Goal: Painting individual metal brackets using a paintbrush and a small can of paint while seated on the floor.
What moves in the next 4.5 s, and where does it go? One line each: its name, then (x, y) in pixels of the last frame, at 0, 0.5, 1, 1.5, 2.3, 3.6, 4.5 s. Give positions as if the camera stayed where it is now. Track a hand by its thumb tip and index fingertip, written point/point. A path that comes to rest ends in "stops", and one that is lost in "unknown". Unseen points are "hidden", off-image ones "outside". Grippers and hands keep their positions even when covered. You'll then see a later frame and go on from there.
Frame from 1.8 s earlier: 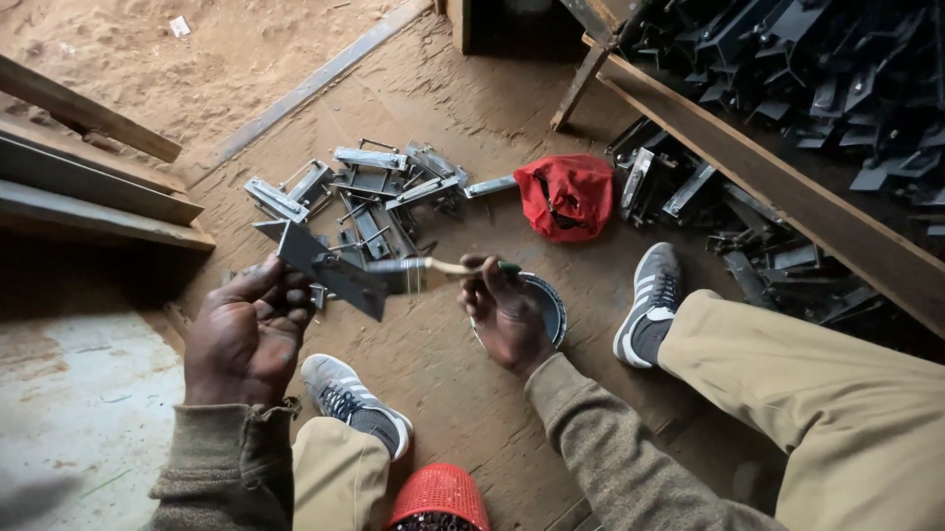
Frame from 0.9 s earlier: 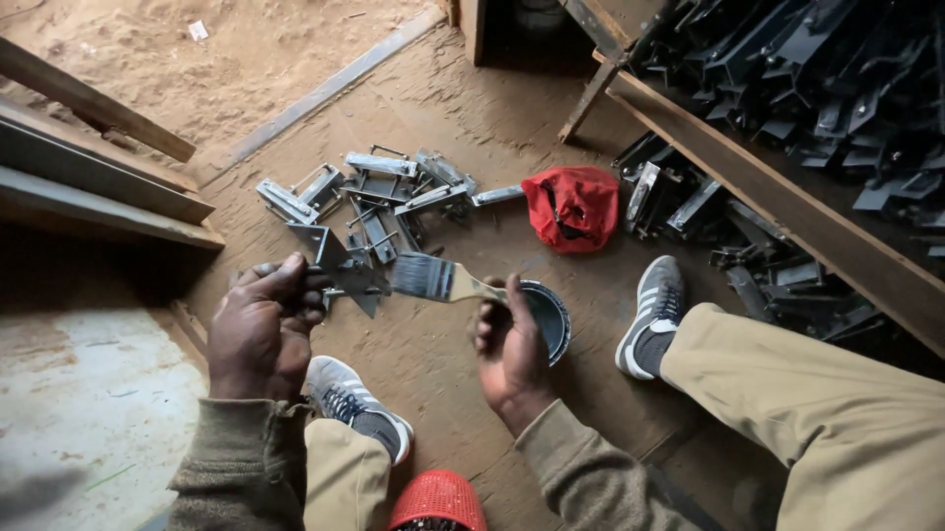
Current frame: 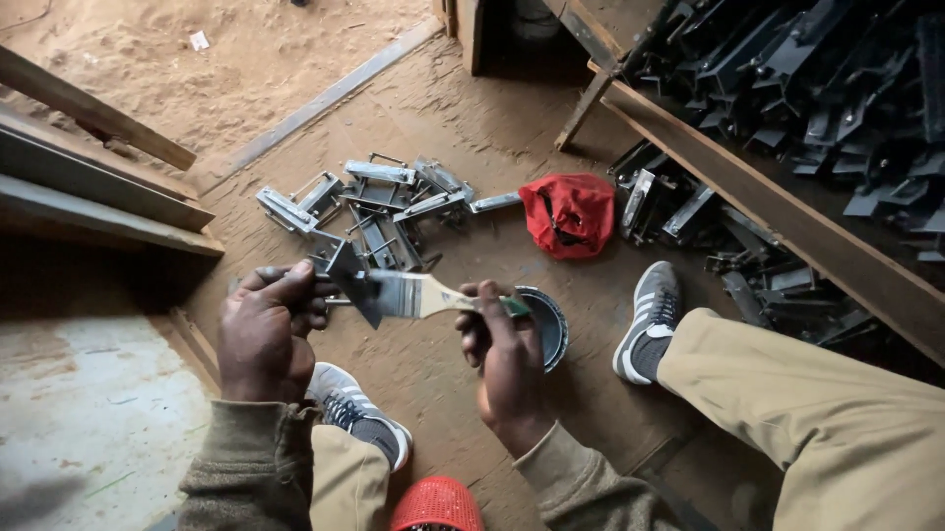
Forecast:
paintbrush with wooden handle: (436, 298) (420, 279) (461, 246) (448, 244) (491, 284) (391, 275) (439, 317)
left hand: (304, 257)/(291, 270) (312, 254)/(298, 269) (329, 257)/(317, 266) (339, 271)/(335, 271) (358, 293)/(353, 295) (393, 299)/(382, 307) (393, 302)/(382, 313)
right hand: (491, 282)/(466, 291) (497, 269)/(464, 276) (530, 222)/(512, 237) (518, 199)/(501, 220) (552, 268)/(531, 283) (395, 258)/(403, 272) (459, 287)/(463, 306)

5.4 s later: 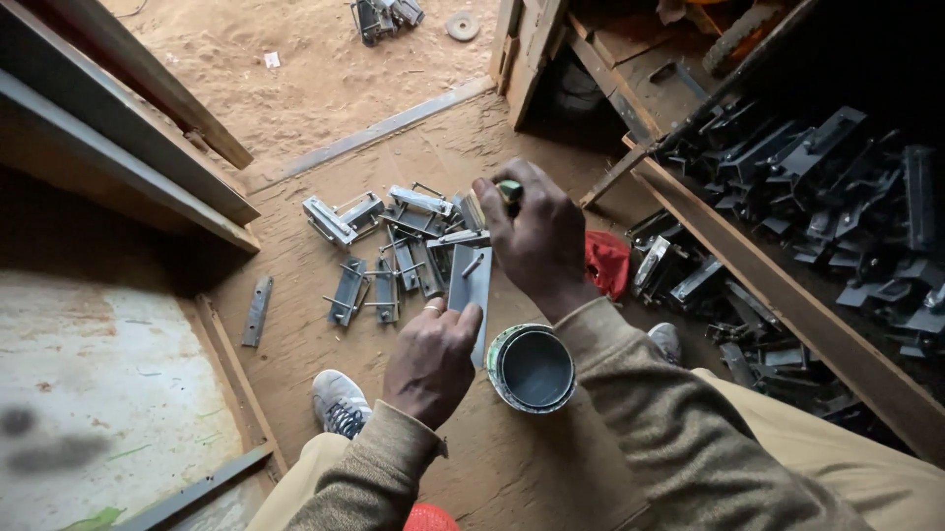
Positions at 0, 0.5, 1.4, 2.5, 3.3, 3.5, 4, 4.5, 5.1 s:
paintbrush with wooden handle: (487, 204) (517, 300) (492, 232) (571, 430) (584, 296) (550, 335) (546, 355) (550, 367) (550, 367)
grey painted angle bracket: (470, 295) (477, 292) (484, 298) (534, 281) (605, 286) (568, 270) (540, 304) (537, 287) (527, 277)
flat clamp plate with two bolts: (679, 77) (679, 77) (679, 77) (679, 77) (679, 77) (679, 77) (679, 77) (679, 77) (732, 135)
left hand: (460, 335)/(465, 331) (465, 338)/(476, 336) (468, 343)/(483, 340) (517, 311)/(521, 305) (593, 307)/(590, 313) (570, 295)/(571, 293) (532, 300)/(514, 300) (528, 301)/(517, 298) (504, 280)/(511, 291)
right hand: (479, 183)/(493, 194) (518, 258)/(524, 275) (507, 211)/(511, 221) (565, 452)/(569, 440) (611, 321)/(609, 310) (571, 358)/(569, 349) (554, 375)/(567, 386) (729, 123)/(737, 113) (730, 165)/(732, 169)

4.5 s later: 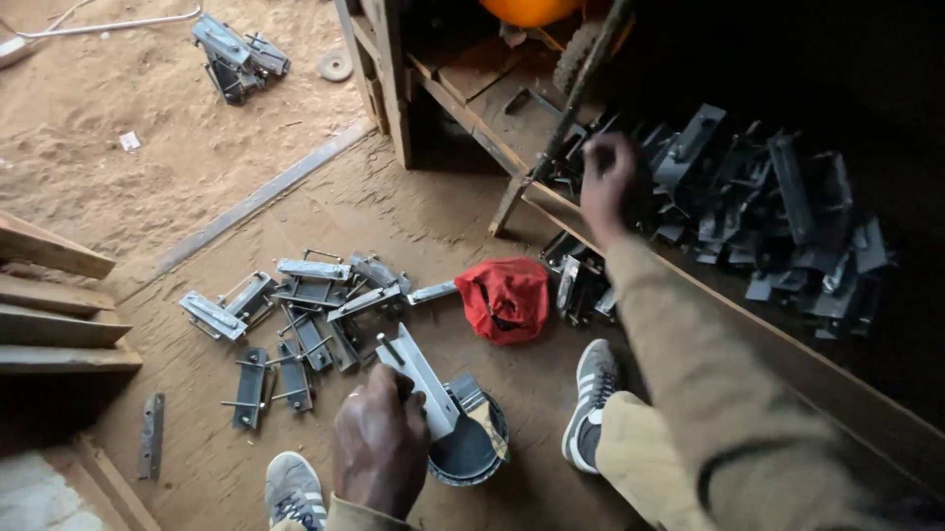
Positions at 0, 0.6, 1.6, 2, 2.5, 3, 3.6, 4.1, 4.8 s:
grey painted angle bracket: (419, 381) (401, 378) (378, 394) (381, 389) (376, 392) (381, 392) (384, 393) (382, 396) (373, 395)
flat clamp plate with two bolts: (537, 100) (590, 168) (446, 360) (437, 362) (430, 367) (434, 365) (429, 368) (432, 368) (418, 373)
left hand: (412, 400)/(399, 398) (375, 388)/(385, 400) (383, 423)/(374, 430) (384, 419)/(372, 431) (382, 419)/(372, 430) (383, 419)/(374, 430) (387, 421)/(379, 430) stops
right hand: (587, 154)/(590, 145) (600, 192)/(602, 197) (458, 393)/(464, 393) (450, 400)/(456, 397) (449, 401)/(451, 400) (453, 392)/(454, 391) (447, 396)/(449, 392) (450, 396)/(458, 395) (436, 415)/(434, 409)

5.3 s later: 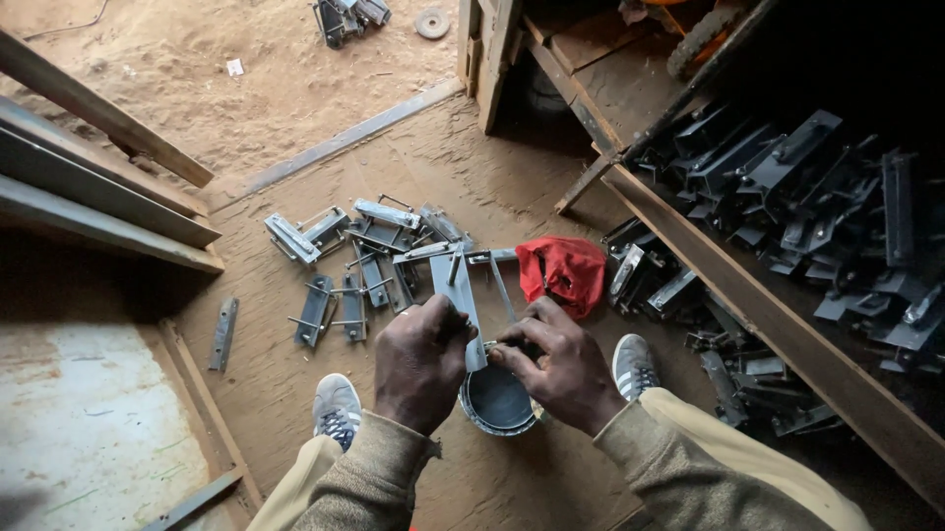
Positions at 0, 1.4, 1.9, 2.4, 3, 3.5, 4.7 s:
grey painted angle bracket: (458, 302) (485, 308) (487, 309) (483, 315) (484, 318) (501, 324) outside
flat clamp plate with two bolts: (502, 295) (512, 307) (512, 303) (493, 312) (493, 316) (511, 317) outside
left hand: (475, 328)/(464, 332) (493, 339)/(485, 355) (493, 340)/(485, 358) (487, 340)/(479, 354) (489, 335)/(481, 331) (499, 330)/(496, 322) (532, 306)/(521, 302)
right hand: (499, 352)/(503, 343) (512, 308)/(515, 314) (511, 313)/(521, 309) (525, 298)/(506, 311) (502, 355)/(515, 336) (526, 369)/(526, 367) outside

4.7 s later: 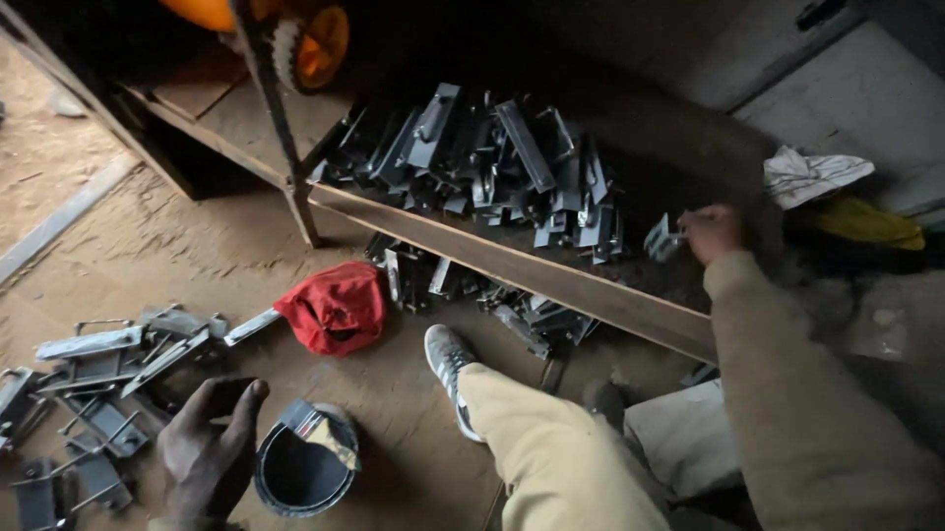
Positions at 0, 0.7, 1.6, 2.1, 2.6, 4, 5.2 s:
grey painted angle bracket: (663, 239) (626, 234) stops
unpainted steel angle bracket: (167, 366) (167, 366) (167, 366) (167, 366) (167, 366) (237, 435) (318, 288)
flat clamp plate with two bolts: hidden hidden hidden hidden hidden (163, 472) (291, 280)
flat clamp plate with two bolts: hidden hidden hidden hidden hidden (92, 516) outside
left hand: (255, 393)/(247, 393) (266, 393)/(262, 389) outside outside outside (110, 484)/(119, 454) outside
right hand: (686, 216)/(689, 223) (637, 282)/(637, 285) (497, 359)/(484, 344) (325, 514)/(293, 506) (169, 428)/(181, 415) (152, 453)/(151, 455) (266, 301)/(276, 288)

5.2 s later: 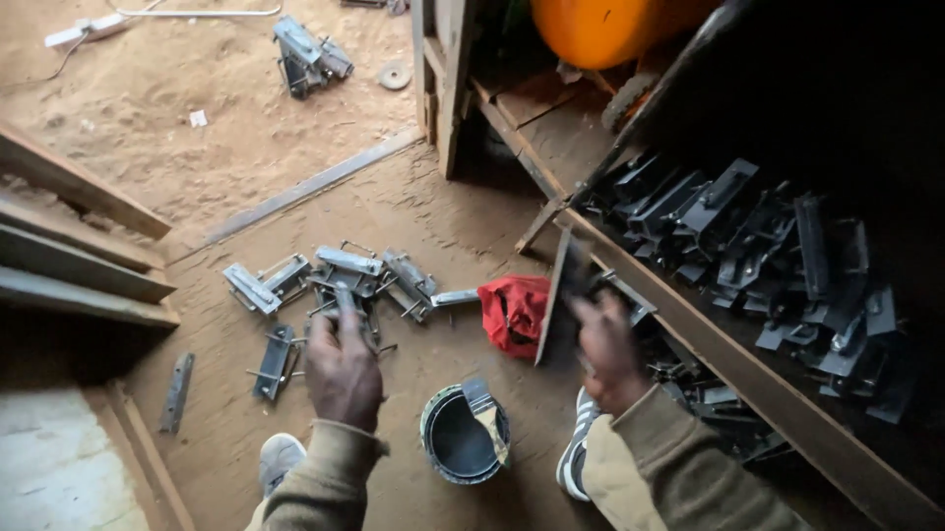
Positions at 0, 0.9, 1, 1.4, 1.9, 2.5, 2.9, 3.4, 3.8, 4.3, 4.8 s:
unpainted steel angle bracket: (561, 295) (468, 398) (457, 386) (442, 408) (449, 419) (447, 414) (460, 400) (466, 401) (465, 390) (454, 361) (461, 371)
flat clamp plate with two bolts: (598, 288) (485, 373) (486, 362) (642, 253) (601, 142) (616, 149) (602, 153) (594, 134) stops
flat clamp plate with two bolts: (349, 322) (421, 340) (415, 341) (392, 348) hidden hidden hidden hidden hidden hidden hidden
left hand: (353, 312)/(364, 324) (436, 343)/(468, 327) (437, 344)/(470, 351) (412, 358)/(434, 368) (429, 367)/(454, 381) (427, 355)/(433, 360) (440, 384)/(450, 355) (446, 385)/(459, 361) (440, 372)/(445, 352) (435, 361)/(433, 345) (429, 385)/(405, 364)
right hand: (571, 296)/(570, 287) (474, 378)/(454, 363) (482, 359)/(471, 352) (654, 237)/(641, 246) (597, 142)/(588, 142) (622, 156)/(633, 153) (597, 159)/(623, 144) (593, 132)/(604, 135) (608, 187)/(596, 149) (493, 386)/(486, 368) (533, 384)/(522, 376)

